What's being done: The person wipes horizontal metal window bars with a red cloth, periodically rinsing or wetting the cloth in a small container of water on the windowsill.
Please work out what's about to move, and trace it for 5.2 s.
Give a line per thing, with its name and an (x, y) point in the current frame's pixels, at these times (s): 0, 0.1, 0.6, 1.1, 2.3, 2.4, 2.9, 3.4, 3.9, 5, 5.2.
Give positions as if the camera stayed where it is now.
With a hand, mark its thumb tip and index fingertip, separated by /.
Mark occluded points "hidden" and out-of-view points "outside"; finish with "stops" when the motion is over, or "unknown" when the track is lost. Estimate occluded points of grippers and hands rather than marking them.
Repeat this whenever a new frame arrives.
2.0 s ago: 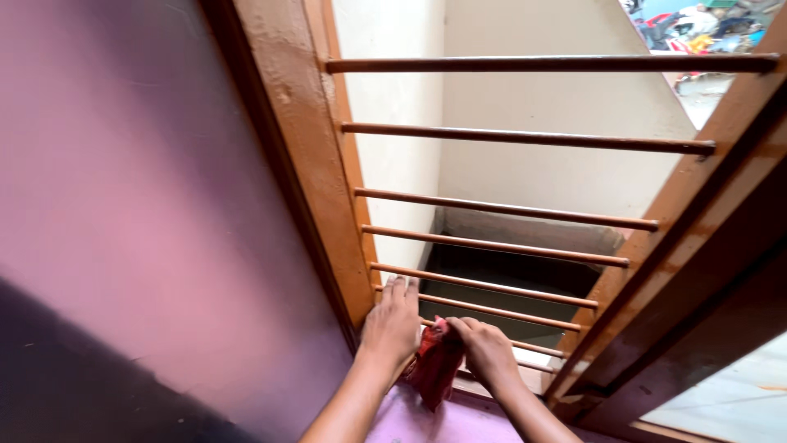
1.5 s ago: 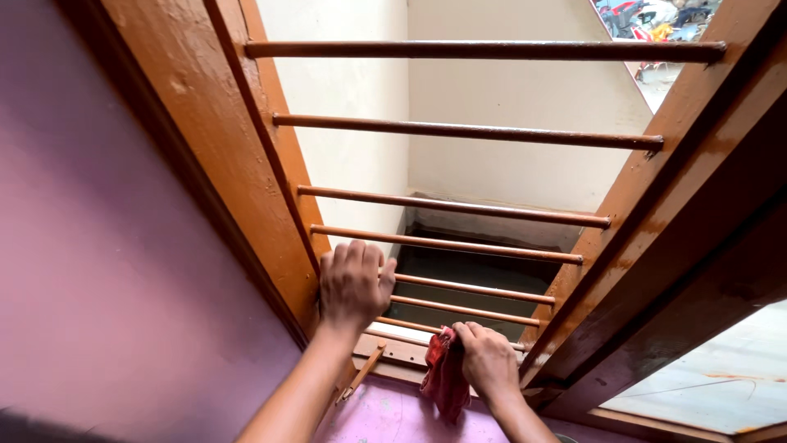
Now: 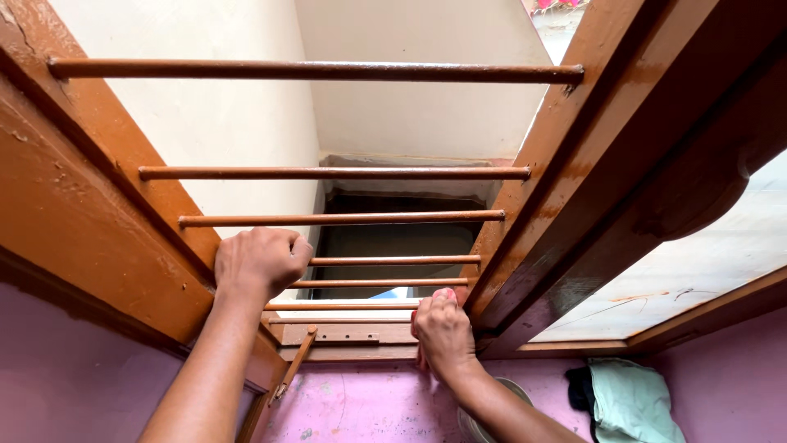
red cloth: (422, 345) (416, 343) (377, 324) (399, 335) (424, 341) (428, 339) (413, 339) (423, 321) (414, 320) (423, 307) (431, 321)
right hand: (441, 301)/(442, 310) (442, 299)/(439, 307) (392, 302)/(395, 301) (423, 300)/(415, 300) (443, 305)/(444, 289) (442, 295)/(446, 277) (430, 302)/(431, 296) (442, 263)/(440, 261) (438, 278)/(438, 269) (448, 289)/(441, 274) (467, 313)/(453, 293)

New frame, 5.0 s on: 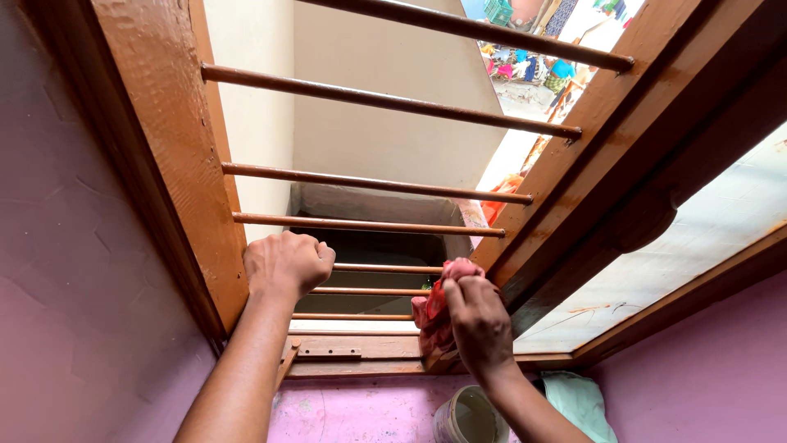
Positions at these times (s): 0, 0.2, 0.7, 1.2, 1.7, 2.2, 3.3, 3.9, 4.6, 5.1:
red cloth: (437, 313) (444, 325) (478, 300) (420, 356) (359, 337) (297, 376) (364, 332) (403, 357) (349, 331) (311, 320)
left hand: (320, 243)/(311, 264) (320, 244)/(311, 268) (327, 248)/(317, 269) (325, 248)/(315, 271) stops
right hand: (459, 296)/(453, 283) (476, 317)/(465, 298) (500, 269)/(500, 257) (426, 341)/(428, 329) (382, 328)/(381, 307) (273, 321)/(270, 317) (384, 325)/(378, 306) (411, 337)/(420, 320) (292, 332)/(285, 319) (322, 320)/(320, 311)

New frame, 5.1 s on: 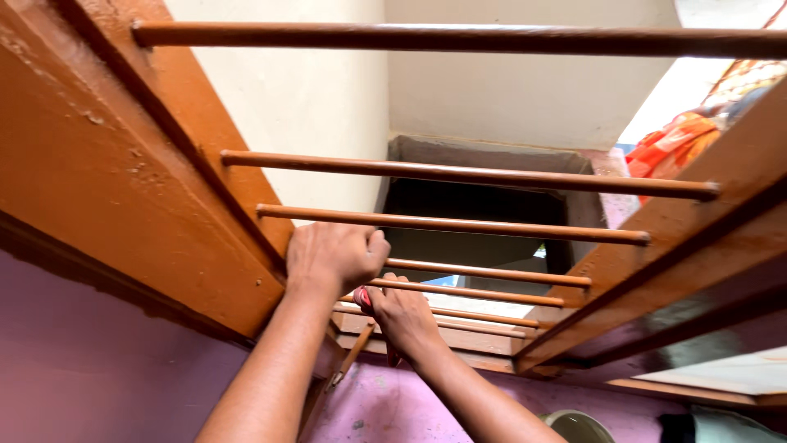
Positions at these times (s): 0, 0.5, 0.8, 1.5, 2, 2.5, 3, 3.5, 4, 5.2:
red cloth: (366, 302) (476, 318) (430, 331) (363, 304) (478, 314) (422, 307) (373, 301) (467, 312) (475, 350) (491, 333)
right hand: (378, 303)/(377, 294) (483, 323)/(487, 309) (424, 317)/(433, 310) (369, 312)/(374, 305) (495, 320)/(493, 302) (367, 304)/(373, 307) (383, 306)/(386, 309) (484, 309)/(480, 312) (457, 321)/(458, 326) (506, 320)/(501, 303)

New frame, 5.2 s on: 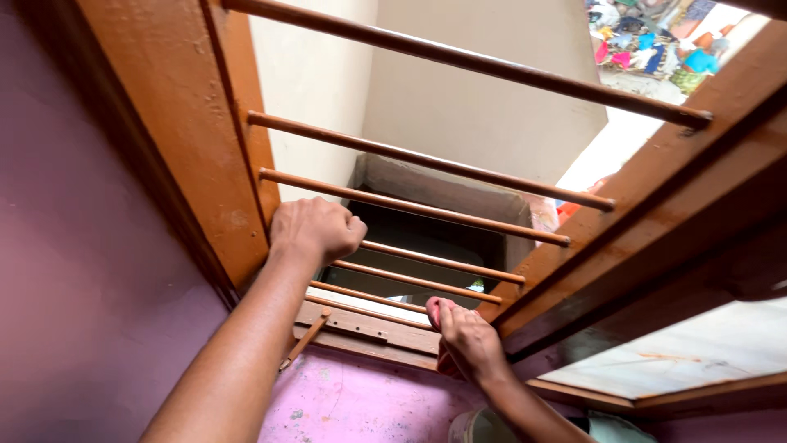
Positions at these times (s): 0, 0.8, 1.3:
red cloth: (439, 327) (376, 320) (382, 338)
right hand: (453, 316)/(450, 301) (394, 339)/(374, 322) (383, 335)/(383, 306)

